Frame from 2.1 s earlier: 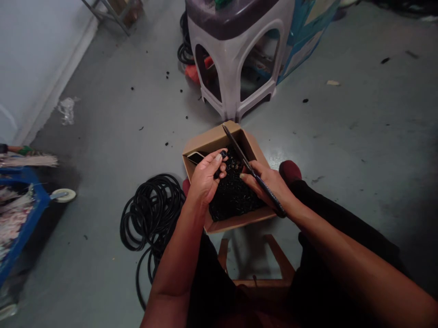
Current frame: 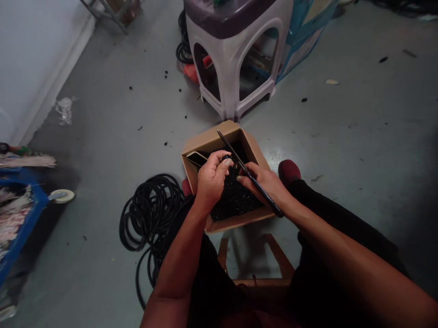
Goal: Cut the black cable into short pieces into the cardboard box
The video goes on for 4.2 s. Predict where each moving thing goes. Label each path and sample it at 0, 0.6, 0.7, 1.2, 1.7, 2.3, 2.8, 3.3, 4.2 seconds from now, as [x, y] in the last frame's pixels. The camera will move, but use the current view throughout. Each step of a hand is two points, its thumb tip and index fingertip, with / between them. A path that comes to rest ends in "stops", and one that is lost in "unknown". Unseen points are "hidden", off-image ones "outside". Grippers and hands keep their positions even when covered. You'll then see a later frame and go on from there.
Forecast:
short black cable piece: [227, 159] [222, 165] [223, 162] [218, 157] [222, 158] [222, 153] [220, 151] [218, 150] [216, 152]
left hand: [230, 161]/[231, 155] [227, 168]/[229, 163] [226, 165]/[229, 160] [223, 160]/[224, 157] [224, 157]/[222, 145] [224, 156]/[226, 151] [220, 154]/[222, 145] [215, 152]/[220, 144] [219, 156]/[212, 152]
right hand: [241, 178]/[240, 176] [243, 173]/[245, 174] [245, 173]/[246, 173] [244, 172]/[246, 173] [245, 172]/[246, 171] [244, 172]/[246, 172] [236, 177]/[239, 167] [235, 179]/[238, 172] [231, 186]/[234, 173]

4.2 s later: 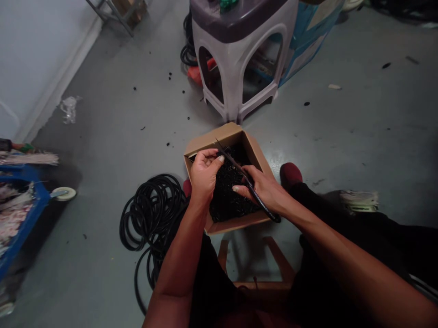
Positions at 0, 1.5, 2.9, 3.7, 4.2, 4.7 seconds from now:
left hand: [223, 157]/[216, 153] [227, 160]/[221, 156] [223, 160]/[217, 158] [222, 160]/[218, 158] [227, 163]/[222, 160] [225, 163]/[217, 154]
right hand: [235, 187]/[237, 175] [239, 181]/[241, 179] stops

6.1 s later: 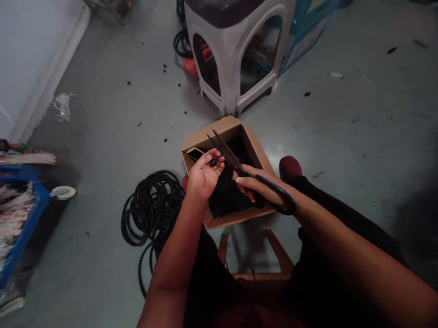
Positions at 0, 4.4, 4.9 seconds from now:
left hand: [212, 159]/[214, 151] [232, 155]/[233, 154] [238, 172]/[239, 170]

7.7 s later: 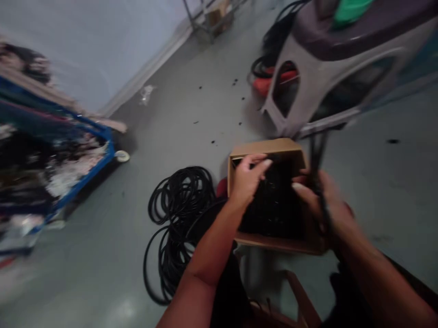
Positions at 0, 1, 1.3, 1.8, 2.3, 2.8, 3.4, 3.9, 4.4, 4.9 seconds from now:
large black-handled scissors: [317, 182] [296, 190] [295, 191] [297, 194] [298, 197] [299, 198] [309, 196] [327, 185] [327, 186] [311, 189]
short black cable piece: [264, 160] [279, 160] [279, 160] [283, 163] [285, 166] [284, 167] [289, 167] [287, 168] [294, 166] [288, 161]
left hand: [271, 162]/[268, 158] [281, 163]/[277, 159] [281, 163]/[278, 159] [284, 166]/[280, 162] [286, 169]/[282, 166] [285, 169]/[281, 167] [293, 170]/[288, 165] [290, 177]/[295, 162] [300, 170]/[292, 162] [289, 162]/[287, 157]
right hand: [294, 185]/[301, 174] [282, 197]/[285, 182] [288, 192]/[285, 188] [295, 201]/[292, 196] [298, 205]/[294, 201] [298, 205]/[294, 202] [302, 203]/[299, 204] [314, 190]/[313, 192] [312, 192]/[311, 192] [302, 195]/[299, 189]

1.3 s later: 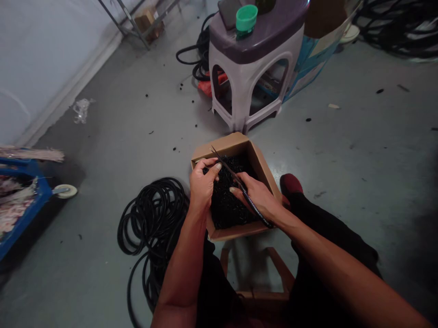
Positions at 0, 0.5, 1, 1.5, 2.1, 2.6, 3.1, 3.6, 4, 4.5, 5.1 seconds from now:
large black-handled scissors: [240, 185] [243, 187] [245, 189] [246, 189] [250, 187] [258, 174] [258, 175] [250, 180] [248, 184] stops
short black cable piece: [218, 162] [223, 163] [227, 165] [226, 166] [228, 166] [226, 167] [232, 164] [225, 161] [222, 158] [223, 160] [226, 160]
left hand: [220, 165]/[217, 160] [224, 166]/[222, 162] [228, 168]/[225, 165] [227, 168]/[225, 166] [231, 168]/[227, 164] [231, 175]/[231, 160] [236, 167]/[230, 160] [227, 161]/[224, 157] [222, 160]/[217, 155] [225, 161]/[219, 156] [228, 164]/[220, 156]
right hand: [233, 189]/[233, 184] [242, 194]/[240, 190] [247, 196]/[243, 193] [246, 196]/[244, 194] [246, 194]/[245, 196] [251, 181]/[251, 183] [249, 183]/[250, 183] [243, 188]/[243, 182] [237, 192]/[239, 182] [233, 195]/[237, 185] [234, 193]/[235, 184]

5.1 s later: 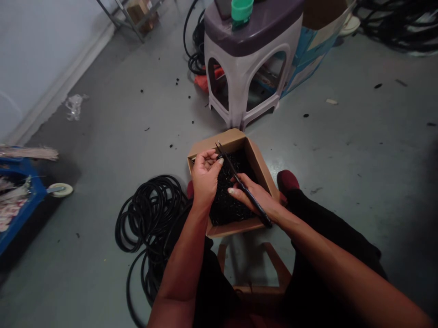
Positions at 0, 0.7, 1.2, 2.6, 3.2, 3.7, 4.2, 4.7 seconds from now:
large black-handled scissors: [240, 183] [242, 183] [241, 183] [241, 184] [244, 179] [270, 160] [291, 157] [310, 149]
short black cable piece: [220, 157] [222, 158] [221, 157] [221, 158] [223, 160] [228, 163] hidden hidden
left hand: [222, 161]/[214, 153] [223, 162]/[216, 154] [223, 161]/[217, 155] [222, 161]/[217, 158] [221, 160]/[220, 155] [227, 157]/[229, 158] [256, 167]/[256, 168] [258, 193]/[259, 193]
right hand: [229, 190]/[230, 181] [233, 186]/[233, 185] [234, 188]/[235, 187] [238, 190]/[236, 190] [238, 188]/[237, 187] [260, 166]/[259, 165] [280, 158]/[279, 160] [299, 147]/[294, 152]

